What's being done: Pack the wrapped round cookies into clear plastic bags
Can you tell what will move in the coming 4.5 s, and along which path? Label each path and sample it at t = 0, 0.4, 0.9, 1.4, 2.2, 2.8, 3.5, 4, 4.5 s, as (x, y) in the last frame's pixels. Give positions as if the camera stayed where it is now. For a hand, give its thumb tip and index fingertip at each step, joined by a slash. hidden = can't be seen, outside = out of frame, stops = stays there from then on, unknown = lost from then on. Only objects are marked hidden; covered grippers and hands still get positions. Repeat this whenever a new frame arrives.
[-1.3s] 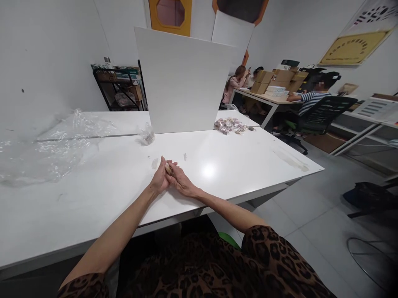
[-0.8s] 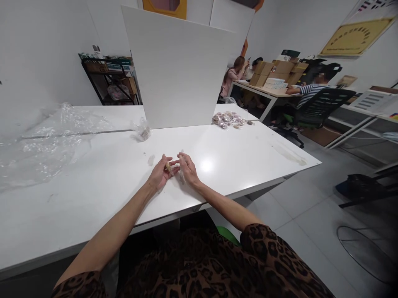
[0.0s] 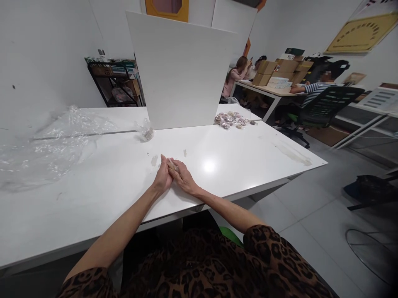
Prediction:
wrapped golden round cookie: (173, 166) (207, 155) (224, 124) hidden hidden hidden hidden hidden hidden
clear plastic bag: (146, 131) (146, 131) (146, 131) (146, 131) (149, 137) (165, 148) (181, 144) (178, 176) (176, 170)
left hand: (163, 152)/(174, 160) (176, 156)/(187, 158) (175, 155)/(183, 157) (178, 154)/(184, 161) (159, 148)/(164, 155) (161, 150)/(164, 151) (153, 155)/(154, 153) (171, 158)/(174, 151) (162, 154)/(165, 157)
right hand: (171, 169)/(168, 163) (209, 154)/(208, 155) (230, 116)/(229, 116) (205, 143)/(206, 142) (152, 141)/(155, 133) (173, 163)/(176, 148) (189, 144)/(193, 140) (182, 154)/(182, 150) (184, 147)/(185, 148)

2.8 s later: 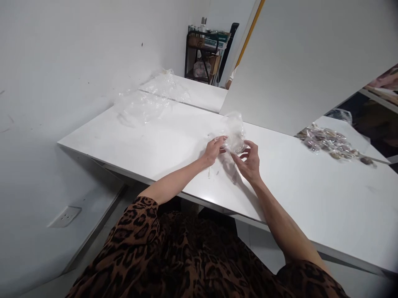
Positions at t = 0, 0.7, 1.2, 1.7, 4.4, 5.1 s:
clear plastic bag: (233, 136) (252, 140) (236, 171) (235, 164) hidden (312, 144)
left hand: (226, 135)/(227, 138) (215, 137)/(217, 136) (239, 149)/(240, 143) (227, 140)/(229, 145) unknown
right hand: (232, 154)/(243, 142) (260, 144)/(267, 141) (250, 151)/(249, 146) (254, 145)/(252, 145) (286, 139)/(281, 135) unknown

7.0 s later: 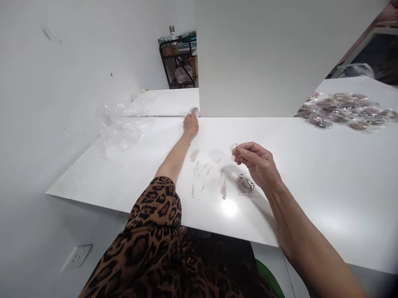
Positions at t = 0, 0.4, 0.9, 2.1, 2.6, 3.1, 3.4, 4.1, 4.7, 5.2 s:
clear plastic bag: (194, 113) (205, 125) (241, 152) (219, 175) (222, 225) (239, 250) (229, 217) (232, 191) (235, 133) (221, 96)
left hand: (198, 118)/(198, 113) (192, 128)/(195, 129) (223, 156)/(220, 149) (212, 178)/(219, 183) (232, 254)/(249, 257) (269, 223)/(253, 208) (243, 164)/(233, 165) (213, 89)/(223, 106) outside unknown
right hand: (239, 150)/(238, 151) (236, 150)/(239, 145) (238, 149)/(244, 147) (238, 149)/(246, 143) (242, 151)/(250, 146) (241, 150)/(250, 146) (240, 148)/(248, 144) (242, 141)/(247, 147) (243, 140)/(248, 146) (250, 136)/(253, 145)

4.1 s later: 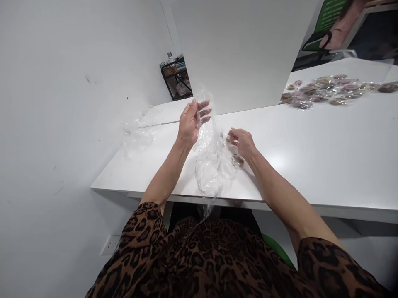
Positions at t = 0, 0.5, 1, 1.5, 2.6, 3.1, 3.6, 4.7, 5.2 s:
clear plastic bag: (211, 153) (201, 113) (193, 95) (174, 96) (157, 108) (149, 118) stops
wrapped tan round cookie: hidden hidden hidden (231, 139) (231, 139) (231, 139) (232, 137) (216, 148) (269, 143)
wrapped dark round cookie: hidden hidden hidden (228, 152) (228, 152) (228, 152) (228, 152) (216, 150) (262, 145)
wrapped golden round cookie: hidden hidden hidden (216, 167) (216, 167) (216, 167) (219, 165) (213, 158) (214, 158)
left hand: (191, 93)/(201, 102) (161, 40)/(181, 42) unknown
right hand: (227, 127)/(233, 133) (228, 127)/(233, 131) (231, 123)/(236, 129) (190, 157)/(190, 145) (228, 133)/(229, 129) (231, 134)/(235, 132) (229, 138)/(232, 137) (213, 154)/(221, 150) (261, 147)/(269, 144)

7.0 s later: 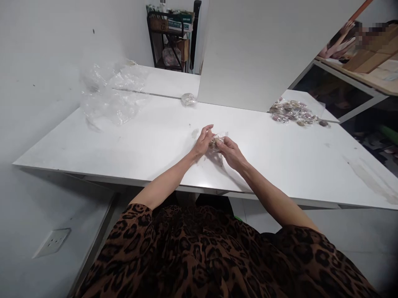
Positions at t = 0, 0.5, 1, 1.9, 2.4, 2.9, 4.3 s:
wrapped brown round cookie: (218, 145) (244, 149) hidden hidden hidden hidden hidden
wrapped golden round cookie: (213, 142) (239, 148) hidden hidden hidden hidden hidden
clear plastic bag: (188, 99) (188, 99) (188, 99) (186, 102) (208, 112) (206, 136) (207, 141)
left hand: (211, 128)/(214, 126) (214, 131)/(218, 132) (213, 129)/(216, 132) (202, 125)/(206, 131) (195, 121)/(192, 121) (202, 121)/(196, 121) (190, 116)/(197, 125)
right hand: (217, 141)/(218, 143) (247, 146)/(248, 147) unknown

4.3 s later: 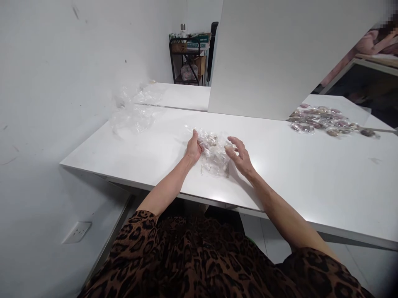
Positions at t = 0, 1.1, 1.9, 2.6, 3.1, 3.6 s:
clear plastic bag: (213, 151) (208, 148) (214, 161) (215, 157) (241, 113) (237, 112)
left hand: (196, 127)/(204, 135) (206, 129)/(207, 136) (207, 134)/(206, 139) (197, 112)/(206, 122) (219, 50)/(246, 65) (207, 18)/(248, 25)
right hand: (223, 150)/(225, 139) (212, 160)/(218, 143) (235, 147)/(236, 146) (240, 149)/(241, 149) (262, 144)/(257, 146) (269, 148)/(256, 139)

